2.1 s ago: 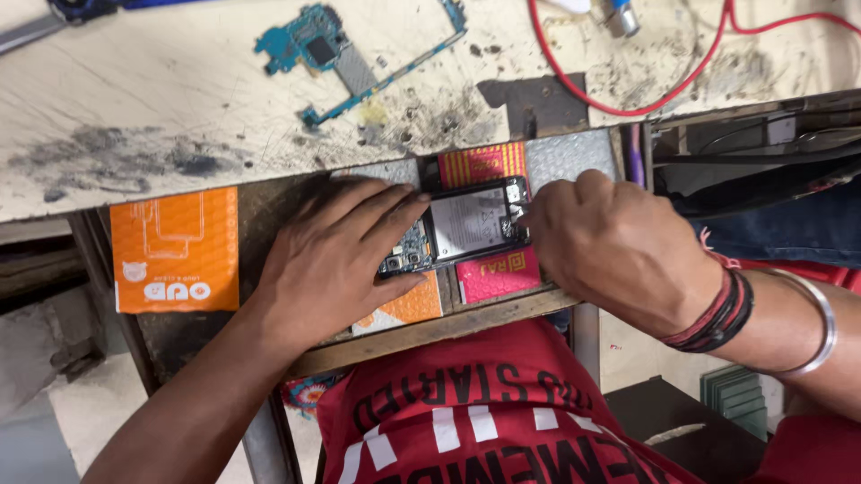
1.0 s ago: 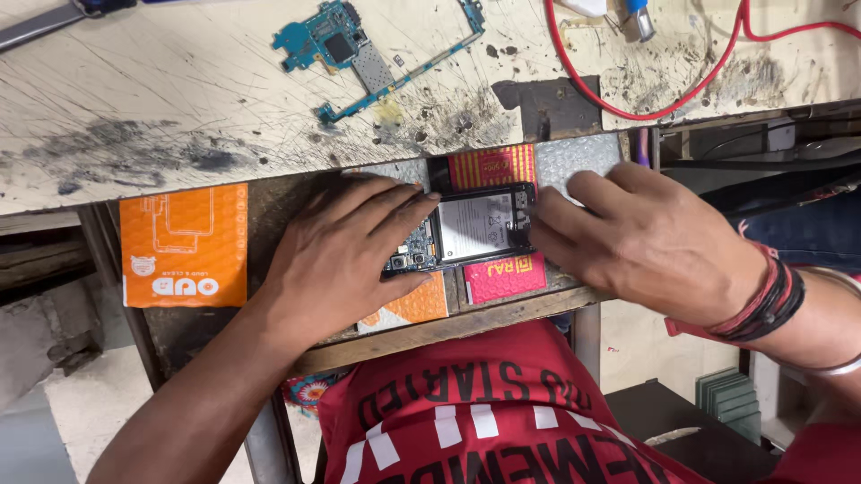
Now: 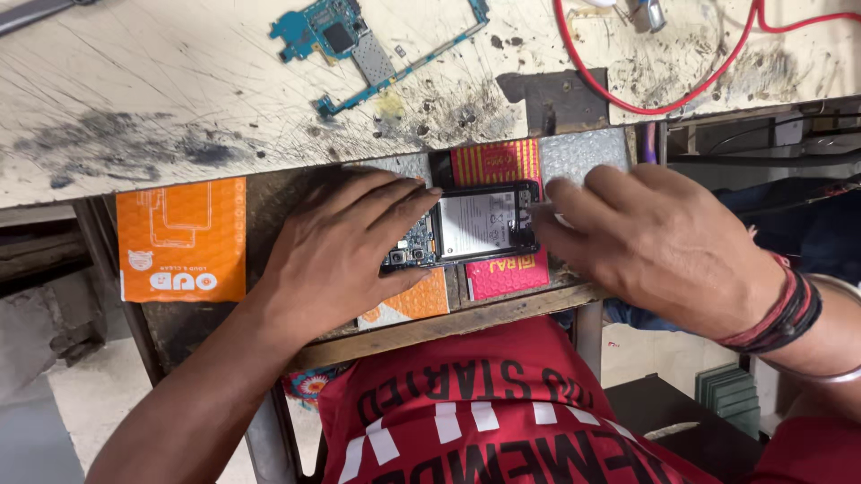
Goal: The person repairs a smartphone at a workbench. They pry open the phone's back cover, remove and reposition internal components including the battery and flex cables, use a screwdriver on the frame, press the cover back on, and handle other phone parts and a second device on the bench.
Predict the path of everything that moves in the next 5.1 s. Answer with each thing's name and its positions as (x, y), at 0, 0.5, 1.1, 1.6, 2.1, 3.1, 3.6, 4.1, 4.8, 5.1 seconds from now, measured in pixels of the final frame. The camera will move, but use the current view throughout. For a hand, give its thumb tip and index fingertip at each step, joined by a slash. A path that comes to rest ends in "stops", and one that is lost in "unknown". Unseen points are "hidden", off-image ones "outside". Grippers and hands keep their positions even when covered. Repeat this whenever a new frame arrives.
small blue screwdriver: (545, 210) (560, 212) (509, 231) (502, 217) (528, 202) (559, 206) (550, 199) hidden hidden hidden
left hand: (420, 276)/(428, 193) (418, 277)/(430, 193) (436, 254)/(439, 223) (411, 225)/(414, 213) outside (394, 285)/(401, 193) (396, 284)/(406, 195) (401, 276)/(405, 190) (410, 254)/(416, 175) (412, 245)/(417, 169)
right hand: (588, 229)/(566, 209) (590, 236)/(555, 211) (528, 235)/(520, 218) (525, 217)/(520, 205) (549, 203)/(548, 193) (582, 221)/(577, 200) (579, 216)/(560, 191) (550, 222)/(543, 204) (532, 189)/(535, 182) (539, 174)/(540, 166)

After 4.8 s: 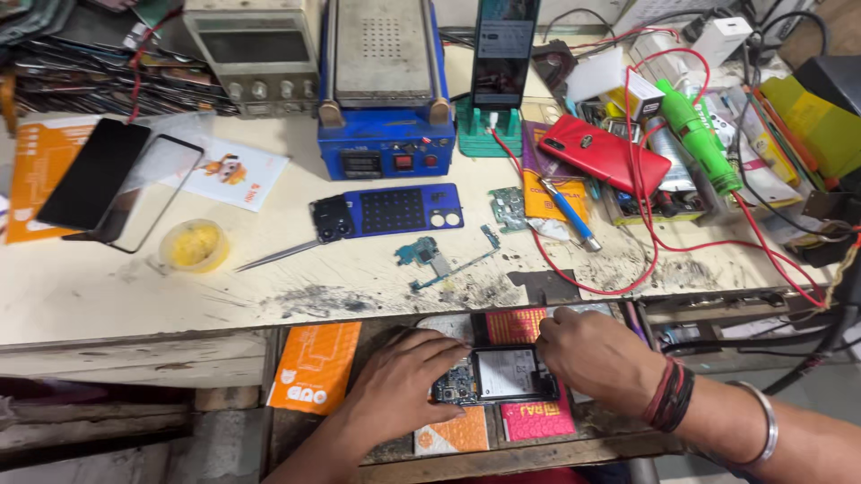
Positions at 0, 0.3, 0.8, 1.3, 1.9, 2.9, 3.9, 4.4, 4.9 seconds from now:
small blue screwdriver: hidden hidden hidden hidden hidden hidden (505, 352) (563, 343) (568, 362)
left hand: (457, 417)/(464, 348) (460, 411)/(465, 344) (458, 410)/(464, 340) (457, 408)/(464, 339) (458, 407)/(464, 340) (458, 406)/(465, 339) (476, 363)/(473, 355) (479, 378)/(478, 353) (463, 395)/(463, 372)
right hand: (561, 364)/(563, 358) (565, 351)/(564, 345) (563, 351)/(555, 339) (563, 350)/(552, 337) (565, 348)/(559, 338) (571, 349)/(555, 336) (519, 360)/(517, 346) (572, 354)/(567, 335) (570, 370)/(568, 356)

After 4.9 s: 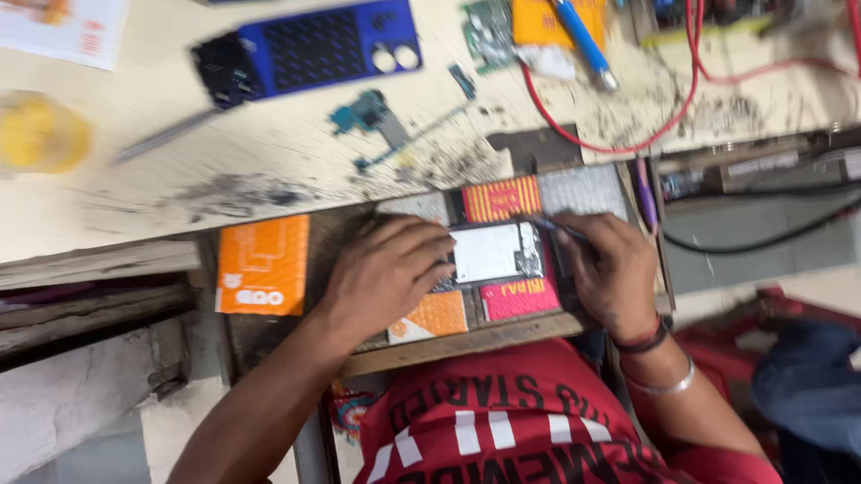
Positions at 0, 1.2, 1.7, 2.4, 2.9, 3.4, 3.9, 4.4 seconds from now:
small blue screwdriver: (560, 227) (495, 265) (535, 235) (511, 238) (533, 243) (568, 236) (563, 226) (564, 222)
left hand: (446, 270)/(445, 246) (442, 266)/(450, 258) (321, 58)/(323, 45) (417, 298)/(420, 222) (428, 298)/(426, 226) (439, 306)/(446, 228) (443, 308)/(449, 230) (447, 308)/(452, 231)
right hand: (562, 235)/(561, 221) (520, 268)/(514, 256) (555, 241)/(550, 231) (518, 254)/(516, 236) (546, 255)/(546, 237) (591, 244)/(584, 231) (596, 237)/(576, 223) (594, 231)/(579, 218)

